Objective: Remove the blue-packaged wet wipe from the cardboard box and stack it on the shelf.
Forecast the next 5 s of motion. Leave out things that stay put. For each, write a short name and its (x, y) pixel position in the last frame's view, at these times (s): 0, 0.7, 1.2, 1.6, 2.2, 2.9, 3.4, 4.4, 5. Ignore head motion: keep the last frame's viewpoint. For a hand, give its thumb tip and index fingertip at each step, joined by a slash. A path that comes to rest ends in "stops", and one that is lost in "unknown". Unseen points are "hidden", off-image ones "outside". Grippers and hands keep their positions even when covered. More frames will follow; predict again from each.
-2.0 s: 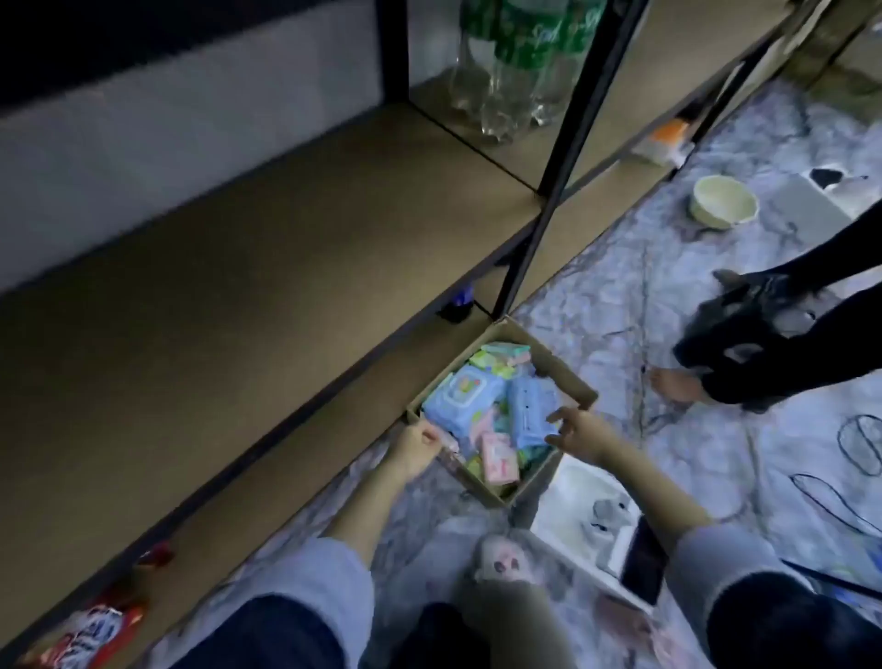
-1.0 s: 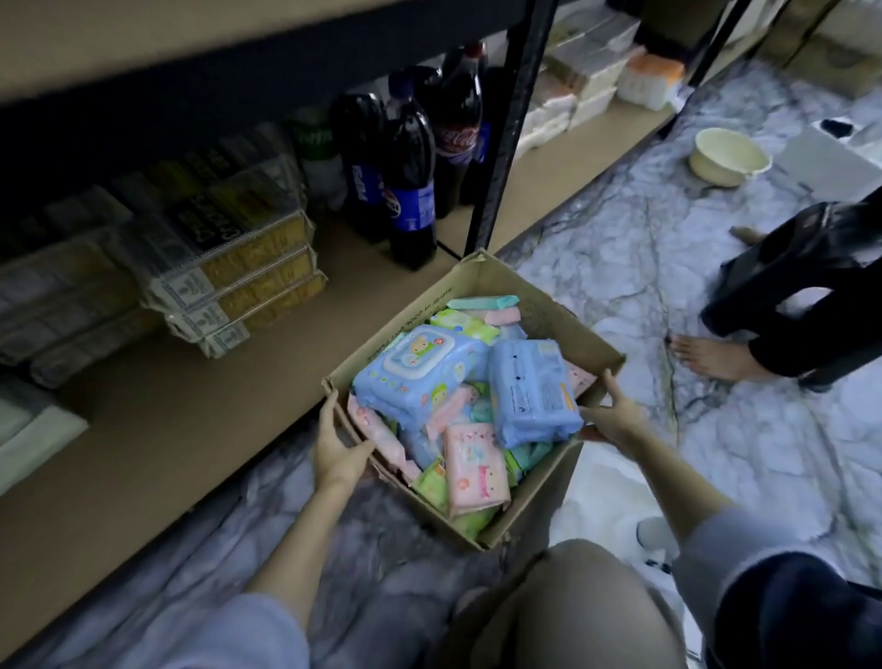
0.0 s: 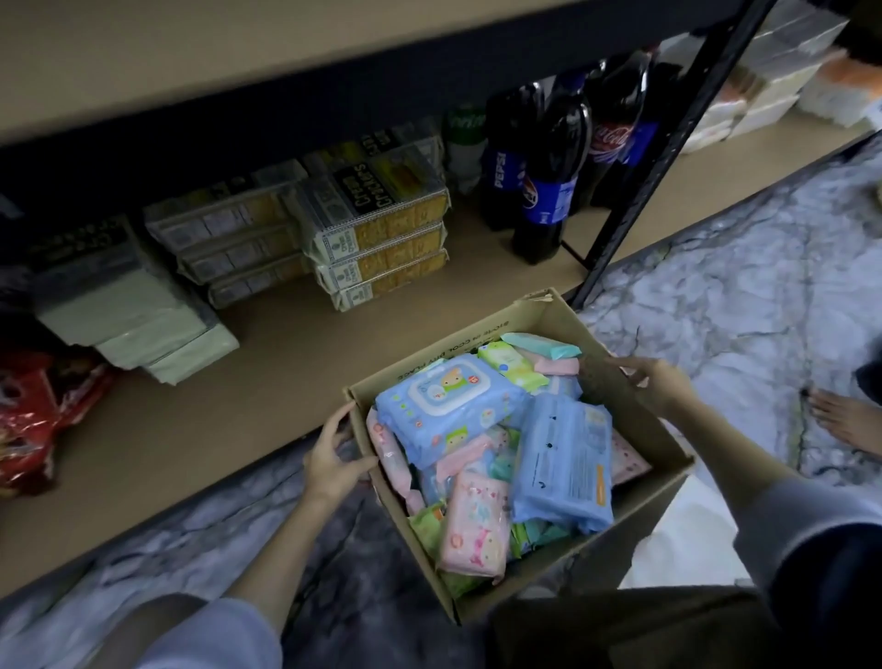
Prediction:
open cardboard box: (513, 452) (227, 663) outside outside hidden hidden hidden hidden hidden
large blue wet wipe pack: (448, 404) (448, 404) (448, 404) (448, 404) (198, 545) (210, 541) (184, 514) outside outside
large blue wet wipe pack: (562, 461) (562, 461) (562, 461) (562, 461) (318, 619) (322, 620) (301, 574) outside outside
left hand: (376, 461)/(355, 404) (173, 580)/(160, 520) outside/(45, 625) outside/(17, 647) (132, 606)/(111, 555) (150, 607)/(108, 560) (132, 613)/(74, 546) unknown
right hand: (634, 385)/(609, 360) (468, 500)/(457, 449) (374, 514)/(371, 453) (358, 510)/(352, 457) (278, 610)/(333, 536) (269, 631)/(313, 561) (203, 613)/(244, 542) unknown

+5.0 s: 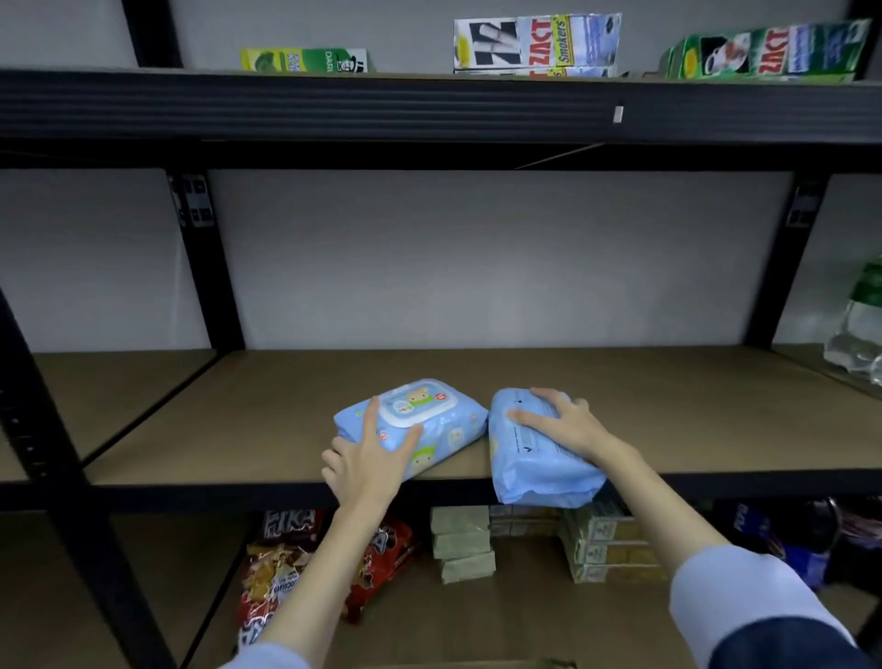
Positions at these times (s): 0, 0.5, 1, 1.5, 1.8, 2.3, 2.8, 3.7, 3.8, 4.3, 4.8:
large blue wet wipe pack: (540, 447) (543, 429) (568, 440) (571, 439) (580, 427) (570, 430) (537, 417) (542, 417) stops
left hand: (418, 421)/(370, 396) (414, 425)/(393, 396) (416, 424)/(395, 397) (413, 421)/(394, 400) (412, 425)/(407, 399) (450, 421)/(430, 387) (456, 416)/(429, 390) (395, 438)/(381, 383) (385, 433)/(378, 387) (447, 438)/(430, 395) (446, 436)/(433, 406)
right hand: (510, 411)/(528, 387) (518, 466)/(505, 413) (591, 433)/(595, 405) (559, 450)/(552, 406) (559, 443)/(563, 398) (571, 442)/(574, 397) (526, 430)/(528, 387) (575, 445)/(567, 391) (573, 440)/(567, 395) (522, 440)/(529, 404) (515, 444)/(521, 413)

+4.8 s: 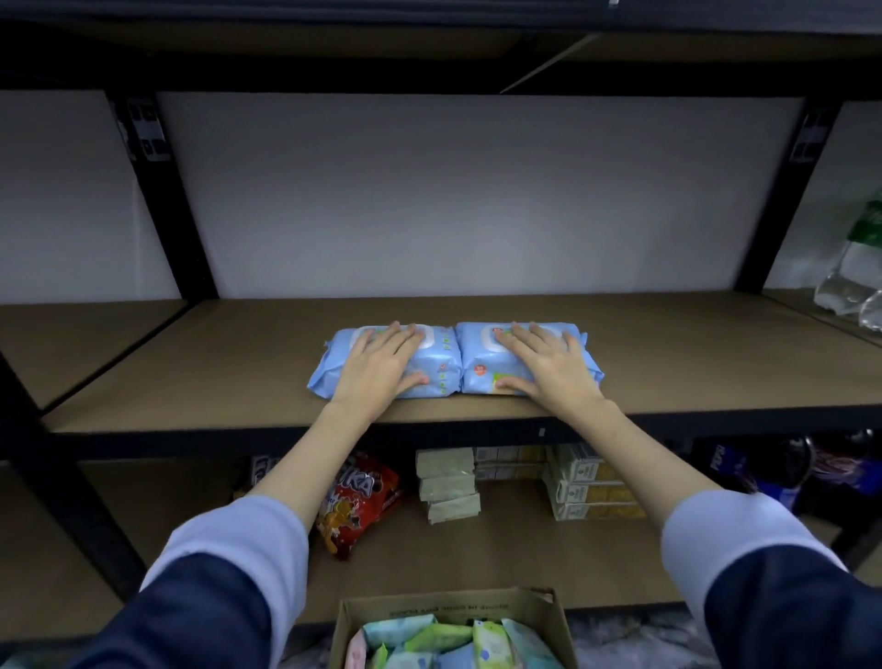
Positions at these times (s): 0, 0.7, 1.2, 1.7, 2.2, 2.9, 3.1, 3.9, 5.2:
left hand: (425, 378)/(413, 349) outside outside outside outside outside outside outside outside/(379, 652)
right hand: (497, 385)/(504, 355) outside outside/(520, 659) outside outside outside outside outside outside/(506, 657)

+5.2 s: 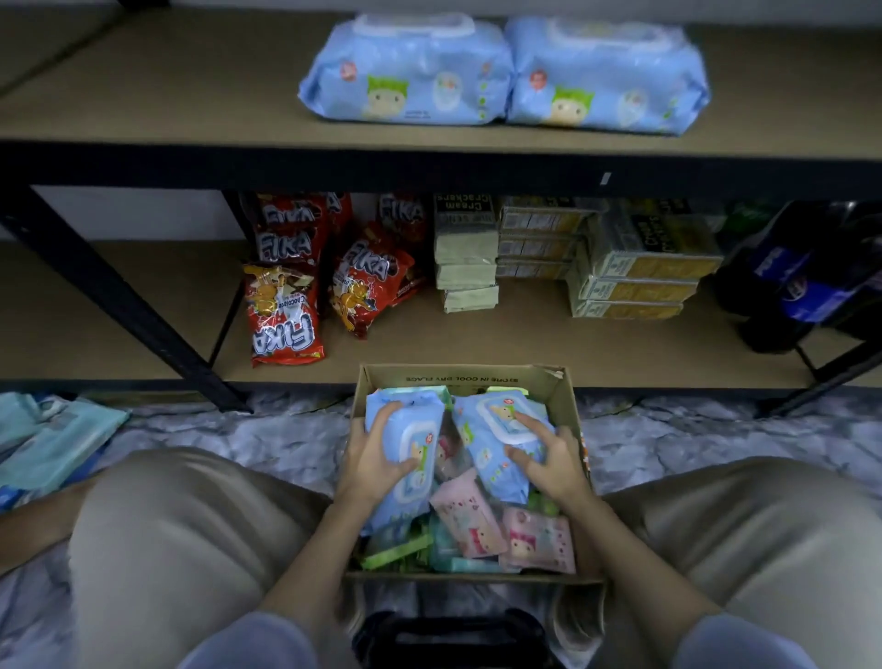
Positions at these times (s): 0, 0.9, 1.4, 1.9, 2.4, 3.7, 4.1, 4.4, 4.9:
large blue wet wipe pack: (404, 455) (425, 225) outside outside outside outside outside stops
large blue wet wipe pack: (502, 439) (698, 242) outside outside outside outside outside outside outside
left hand: (420, 456)/(399, 401) (464, 190)/(396, 70) outside outside (404, 0)/outside outside outside (638, 8)/outside outside
right hand: (507, 450)/(516, 413) (718, 269)/(723, 191) outside outside outside (611, 25)/outside (641, 16)/outside (685, 32)/outside (689, 10)/outside

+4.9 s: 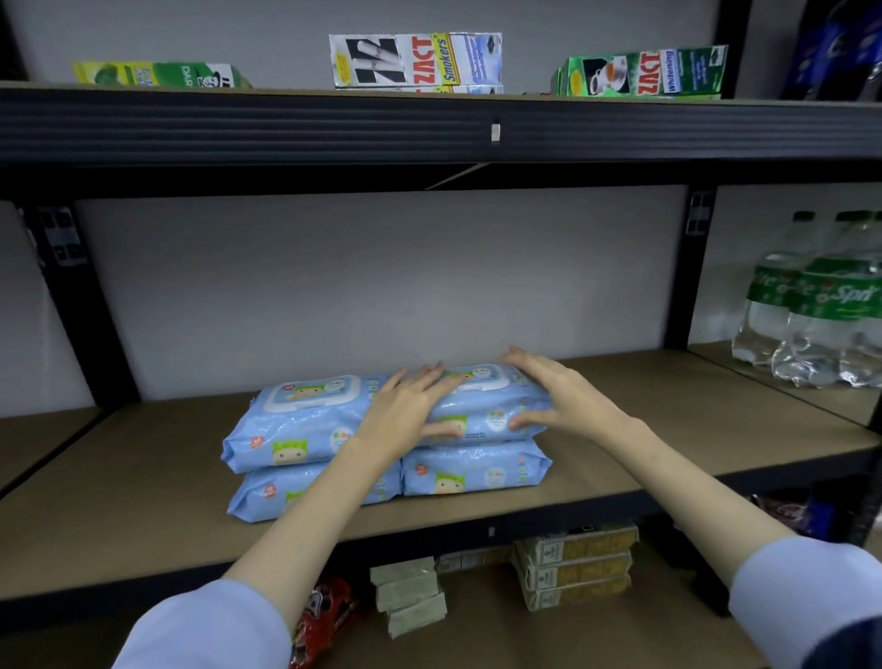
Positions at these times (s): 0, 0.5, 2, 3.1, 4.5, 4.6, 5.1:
large blue wet wipe pack: (306, 491) (306, 491) (314, 471) (242, 400) (230, 411) stops
large blue wet wipe pack: (475, 466) (475, 466) (453, 458) (334, 393) (342, 398) stops
large blue wet wipe pack: (306, 423) (315, 421) (300, 414) (228, 361) (202, 403) (202, 403) hidden
large blue wet wipe pack: (471, 406) (469, 407) (451, 401) (333, 353) (322, 388) (322, 388) hidden
left hand: (463, 422)/(462, 366) (326, 447)/(313, 367) (321, 509)/(326, 396) (240, 416)/(241, 348) (358, 563)/(357, 515) (370, 639)/(369, 586) outside
right hand: (507, 421)/(498, 360) (399, 429)/(406, 375) (467, 489)/(447, 383) (347, 402)/(336, 337) (411, 556)/(410, 512) (425, 630)/(426, 584) outside

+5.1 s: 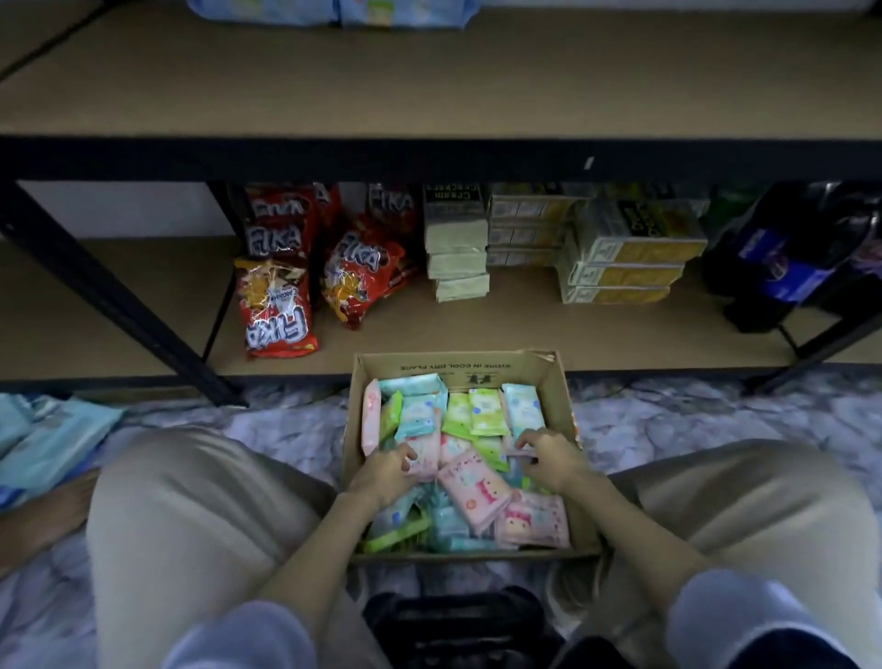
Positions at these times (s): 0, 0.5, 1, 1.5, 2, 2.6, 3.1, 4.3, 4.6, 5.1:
small pink wipe pack: (474, 488) (479, 464) (466, 465) (406, 474) (390, 461) stops
small pink wipe pack: (532, 520) (520, 510) (527, 503) (456, 400) (456, 400) (456, 400) (456, 400) (443, 385) (414, 388) (414, 388)
small teal wipe pack: hidden hidden hidden (471, 474) (472, 478) (436, 423) (408, 415) (426, 425) stops
small green wipe pack: hidden hidden hidden (534, 496) (522, 494) (519, 442) (441, 455) stops
small teal wipe pack: hidden hidden hidden (472, 513) (472, 513) (472, 513) (472, 513) (408, 392) (402, 424) (396, 428)
small teal wipe pack: hidden hidden hidden hidden hidden (522, 501) (522, 501) (496, 423) (487, 411) (488, 417)
left hand: (420, 476)/(413, 459) (472, 500)/(457, 458) (452, 500)/(452, 460) (384, 448)/(397, 422) (457, 520)/(462, 474) (421, 432)/(429, 413) (431, 434)/(437, 412) (424, 377)/(415, 349) (414, 435)/(405, 390) (452, 505)/(466, 465)
right hand: (520, 461)/(518, 449) (526, 526)/(510, 475) (519, 496)/(503, 468) (500, 426)/(496, 400) (526, 493)/(508, 469) (527, 424)/(516, 411) (525, 475)/(516, 454) (516, 400)/(509, 383) (511, 434)/(499, 418) (521, 489)/(510, 457)

